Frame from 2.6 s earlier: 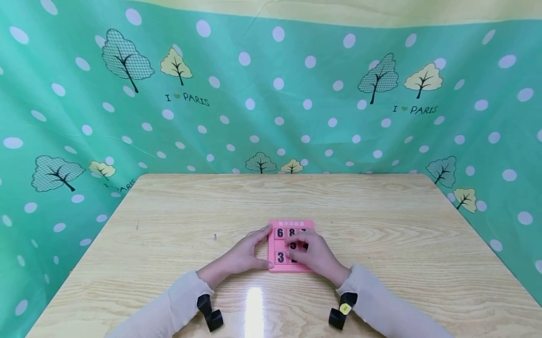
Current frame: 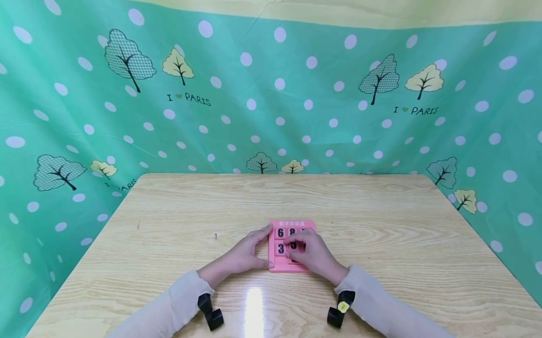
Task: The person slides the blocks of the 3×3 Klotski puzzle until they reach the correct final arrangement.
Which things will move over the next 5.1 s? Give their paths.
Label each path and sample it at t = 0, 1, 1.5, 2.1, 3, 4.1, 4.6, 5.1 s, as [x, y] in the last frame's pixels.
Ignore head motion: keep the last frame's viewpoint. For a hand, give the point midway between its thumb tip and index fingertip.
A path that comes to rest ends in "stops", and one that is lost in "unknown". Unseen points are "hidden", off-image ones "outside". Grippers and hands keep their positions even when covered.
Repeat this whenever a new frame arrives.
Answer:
pink number 2 tile: [294, 258] [294, 258] [294, 258] [294, 257] [293, 257] [281, 257] stops
right hand: [282, 251] [281, 247] [289, 254] [296, 258] [296, 260] [284, 260] [285, 259] [296, 259]

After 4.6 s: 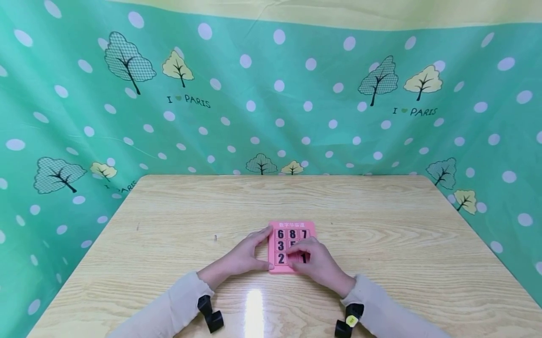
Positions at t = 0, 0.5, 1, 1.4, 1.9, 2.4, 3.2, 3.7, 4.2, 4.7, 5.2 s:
right hand: [285, 261] [296, 260] [306, 259] [306, 260] [306, 260] [307, 262] [298, 262] [300, 259] [307, 251] stops

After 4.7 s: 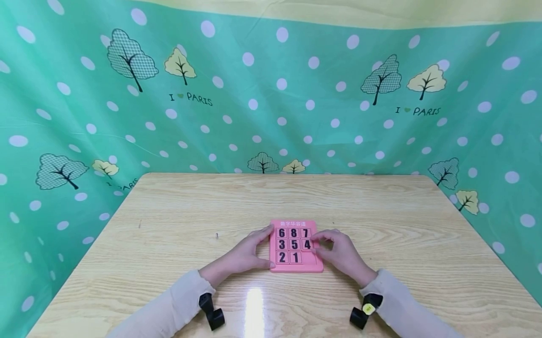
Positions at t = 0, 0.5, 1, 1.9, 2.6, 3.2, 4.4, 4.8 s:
pink number 4 tile: [307, 244] [308, 245] [307, 244] [307, 247] [309, 253] stops
right hand: [309, 248] [309, 249] [309, 248] [310, 250] [311, 255] [312, 260] [311, 236] [309, 233]

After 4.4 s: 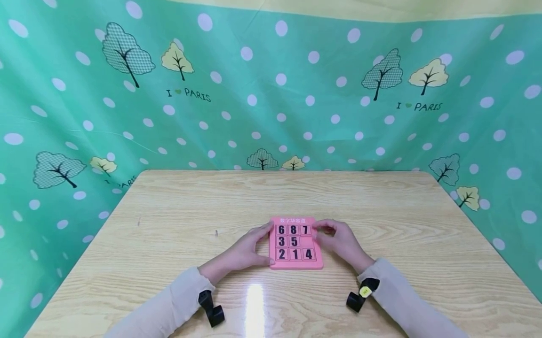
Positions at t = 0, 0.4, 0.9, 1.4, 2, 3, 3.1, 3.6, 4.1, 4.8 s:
pink number 7 tile: [306, 229] [305, 230] [305, 229] [306, 231] [307, 237] [308, 242] stops
right hand: [310, 233] [309, 230] [309, 231] [309, 233] [309, 240] [309, 242] [308, 241] [300, 237] [293, 232] [286, 230]

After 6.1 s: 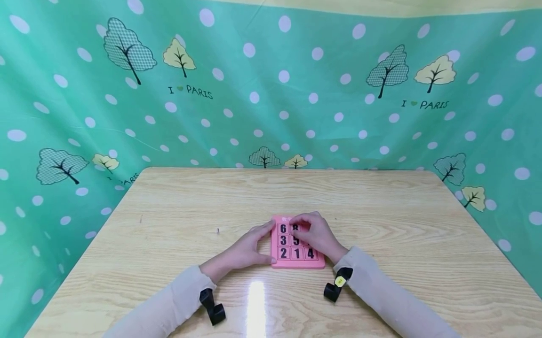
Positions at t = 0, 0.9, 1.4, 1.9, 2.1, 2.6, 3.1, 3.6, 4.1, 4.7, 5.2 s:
pink number 8 tile: [296, 228] [296, 228] [305, 229] stops
pink number 6 tile: [283, 228] [283, 228] [283, 228] [283, 228] [283, 228] [283, 228] [283, 228] [284, 228] [284, 228] [293, 228] [297, 229]
right hand: [288, 229] [286, 230] [296, 231] [298, 230] [295, 229] [279, 230] [274, 229] [273, 228] [274, 229] [284, 230] [287, 230]

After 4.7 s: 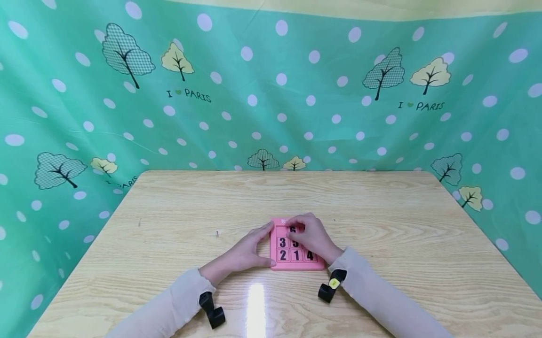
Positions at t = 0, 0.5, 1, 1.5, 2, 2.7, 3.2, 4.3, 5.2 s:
pink number 3 tile: [283, 242] [283, 242] [283, 242] [283, 242] [282, 238] [283, 230] stops
right hand: [283, 232] [286, 231] [285, 242] [285, 244] [283, 239] [284, 232] [284, 233] [285, 257] [283, 248]

